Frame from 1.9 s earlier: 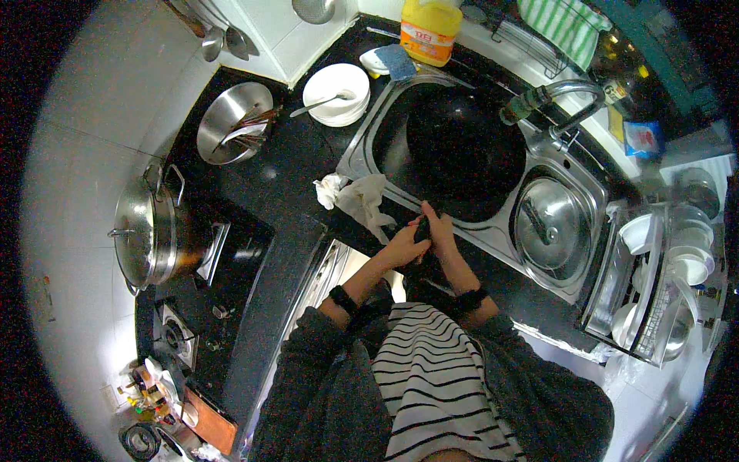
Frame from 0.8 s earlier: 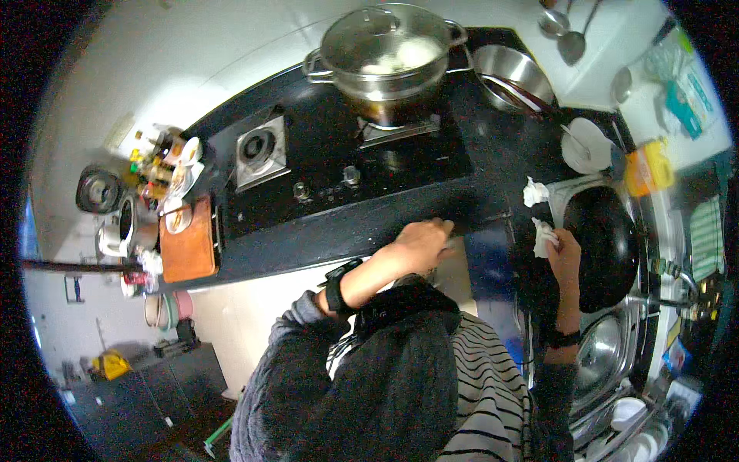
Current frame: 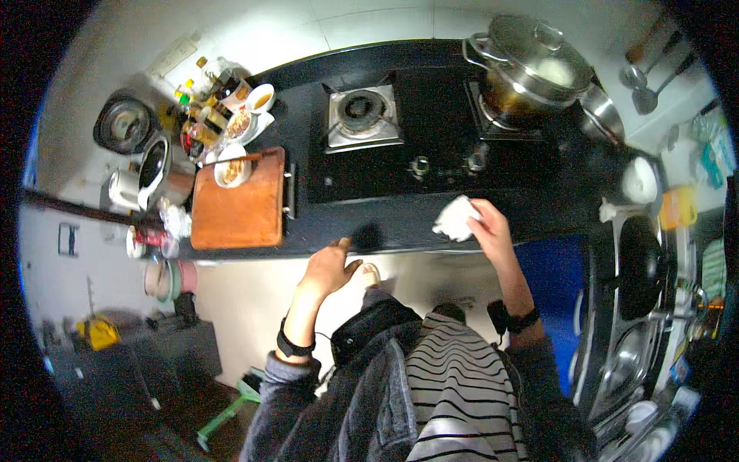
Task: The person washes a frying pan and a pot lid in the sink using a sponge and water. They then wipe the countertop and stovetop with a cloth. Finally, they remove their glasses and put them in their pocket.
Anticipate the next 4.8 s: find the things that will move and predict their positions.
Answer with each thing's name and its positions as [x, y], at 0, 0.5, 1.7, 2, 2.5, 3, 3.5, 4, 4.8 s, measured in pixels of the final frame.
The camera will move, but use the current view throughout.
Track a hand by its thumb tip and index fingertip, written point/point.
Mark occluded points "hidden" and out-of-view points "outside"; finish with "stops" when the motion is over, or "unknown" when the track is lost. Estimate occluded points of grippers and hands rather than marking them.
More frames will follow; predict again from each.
white wiping cloth: [456, 218] [333, 180] [428, 95] [437, 150] [433, 119] [456, 166] [401, 175] [331, 171] [342, 81]
left hand: [359, 261]/[346, 241] [306, 253]/[303, 234] [314, 258]/[308, 241] [319, 257]/[313, 241] [319, 256]/[314, 239] [317, 249]/[312, 231] [320, 252]/[313, 234] [327, 239]/[321, 219] [295, 254]/[301, 234]
right hand: [466, 218]/[464, 203] [336, 198]/[328, 188] [420, 89]/[420, 83] [431, 146]/[426, 144] [442, 119]/[439, 114] [456, 147]/[454, 137] [397, 196]/[398, 191] [327, 197]/[321, 180] [314, 97]/[317, 82]

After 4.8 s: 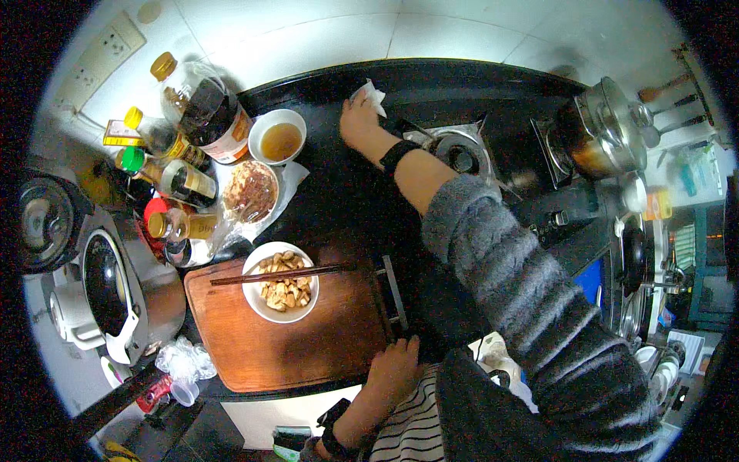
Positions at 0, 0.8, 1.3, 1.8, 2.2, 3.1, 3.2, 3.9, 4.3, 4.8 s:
white wiping cloth: [369, 98] [451, 116] [467, 114] [376, 157] [393, 182] hidden hidden [317, 140] [332, 107] [414, 92]
left hand: [421, 366]/[412, 338] [418, 361]/[405, 333] [417, 362]/[402, 334] [420, 363]/[405, 334] [425, 365]/[411, 337] [417, 372]/[404, 347] [415, 373]/[401, 349] [409, 366]/[393, 342] [410, 367]/[392, 342] [423, 362]/[406, 336]
right hand: [341, 125]/[342, 101] [441, 116]/[444, 113] [445, 100]/[450, 102] [367, 170]/[364, 165] [387, 214]/[386, 212] [349, 124]/[349, 121] [348, 131]/[349, 130] [342, 150]/[324, 133] [355, 119]/[331, 109] [414, 95]/[418, 86]

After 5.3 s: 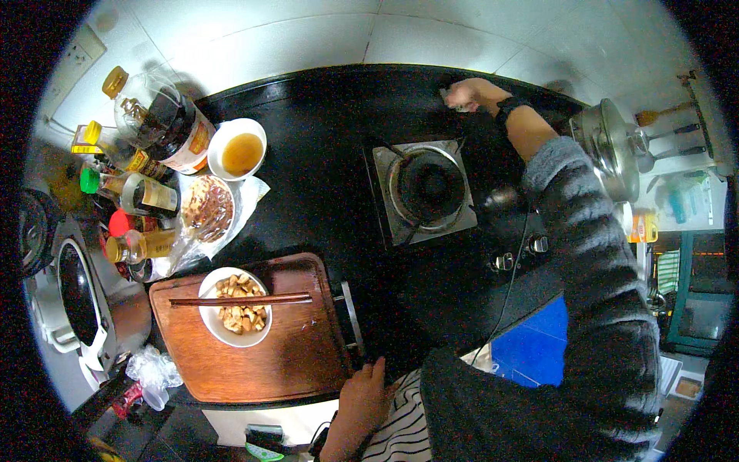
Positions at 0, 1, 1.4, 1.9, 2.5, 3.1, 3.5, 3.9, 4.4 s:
white wiping cloth: [454, 99] [306, 142] [332, 187] [368, 320] [409, 245] [404, 291] [440, 275] [395, 288] [370, 306]
left hand: [396, 385]/[380, 358] [385, 391]/[369, 365] [375, 394]/[361, 366] [369, 403]/[358, 375] [380, 407]/[373, 379] [374, 410]/[367, 384] [377, 411]/[370, 386] [382, 413]/[376, 387] [383, 413]/[376, 388]
right hand: [443, 104]/[449, 106] [321, 144]/[314, 140] [369, 236]/[355, 214] [403, 351]/[386, 333] [407, 291]/[402, 270] [425, 309]/[420, 302] [465, 287]/[462, 273] [416, 310]/[410, 292] [395, 322]/[392, 297]

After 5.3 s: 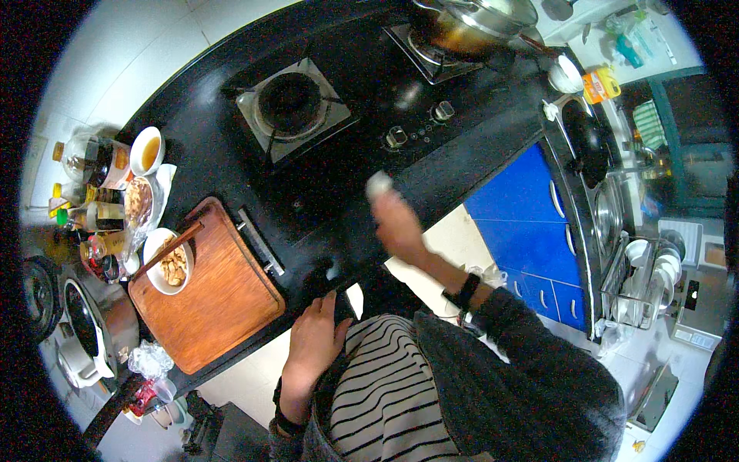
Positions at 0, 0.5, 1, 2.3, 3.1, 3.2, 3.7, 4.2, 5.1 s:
white wiping cloth: [379, 186] [471, 140] [466, 133] [361, 24] [487, 97] [441, 101] [457, 95] [431, 158] [478, 130]
left hand: [345, 321]/[331, 293] [367, 302]/[351, 275] [373, 284]/[353, 260] [360, 263]/[337, 243] [370, 257]/[351, 235] [375, 255]/[355, 233] [392, 249]/[372, 229] [400, 260]/[381, 239] [380, 315]/[359, 298]
right hand: [388, 221]/[381, 203] [464, 157]/[461, 146] [480, 148]/[470, 139] [360, 50]/[353, 36] [494, 113]/[484, 101] [469, 114]/[453, 106] [475, 112]/[461, 102] [455, 176]/[446, 167] [486, 139]/[486, 126]

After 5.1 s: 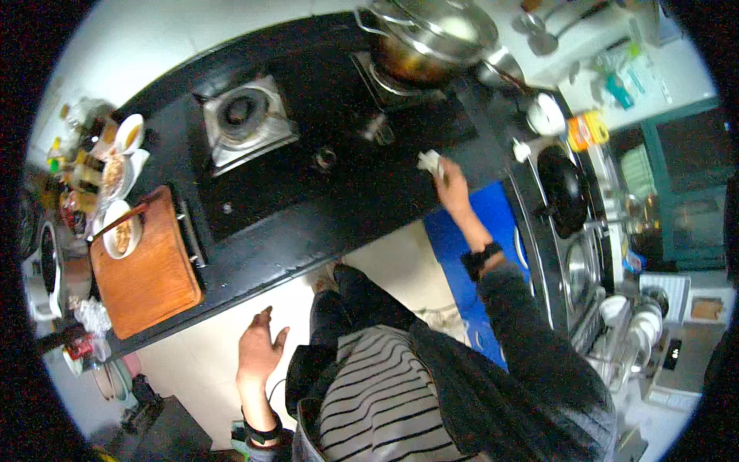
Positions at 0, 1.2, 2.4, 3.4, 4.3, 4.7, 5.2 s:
white wiping cloth: [431, 163] [317, 52] [357, 32] [391, 147] [494, 136] stops
black frying pan: [562, 191] [562, 191] [562, 191] [562, 191] [562, 191] [566, 197] [588, 199]
left hand: [284, 329]/[268, 308] [282, 293]/[271, 308] [288, 310]/[267, 305] [276, 307]/[259, 295] [497, 238]/[498, 222] [530, 216]/[518, 210] [562, 224]/[558, 220]
right hand: [438, 173]/[440, 160] [320, 55]/[317, 48] [338, 36]/[347, 38] [416, 145]/[404, 142] [536, 259]/[526, 250] [553, 283]/[545, 276] [550, 279]/[542, 273]

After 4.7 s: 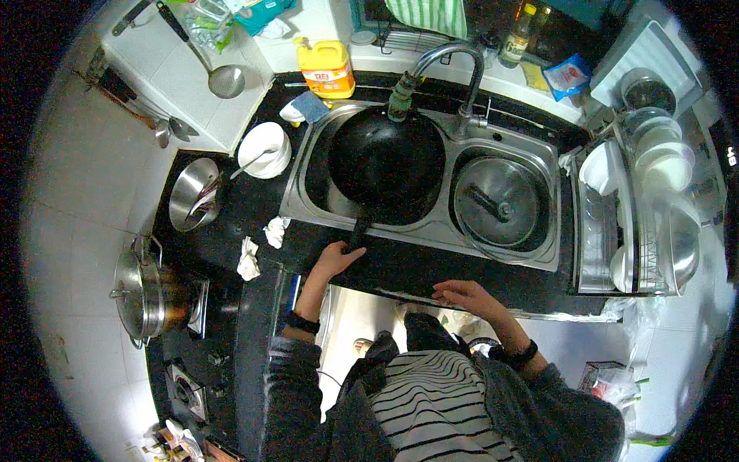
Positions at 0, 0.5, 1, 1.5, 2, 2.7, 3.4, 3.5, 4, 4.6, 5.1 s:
white wiping cloth: [248, 259] [248, 259] [248, 259] [248, 259] [248, 259] [262, 246] [314, 240] [331, 235] [368, 183] [407, 142] [408, 147]
black frying pan: [387, 159] [389, 149] [323, 273] [215, 457] [173, 441] [160, 412] [156, 413] [156, 413] hidden hidden hidden
left hand: [361, 249]/[351, 251] [381, 233]/[371, 240] [350, 370]/[338, 383] outside outside [214, 451]/[224, 454] [237, 394]/[207, 368] [256, 367]/[232, 335] [354, 175]/[364, 176] [388, 130]/[397, 131] [389, 135]/[399, 137]
right hand: [444, 295]/[435, 288] [441, 288]/[433, 282] [454, 349]/[435, 340] [342, 414]/[333, 390] [310, 390]/[309, 373] [268, 258]/[259, 239] [337, 226]/[324, 219] [354, 217]/[337, 212] [434, 142]/[438, 132] [487, 105]/[492, 113] [488, 105]/[494, 117]

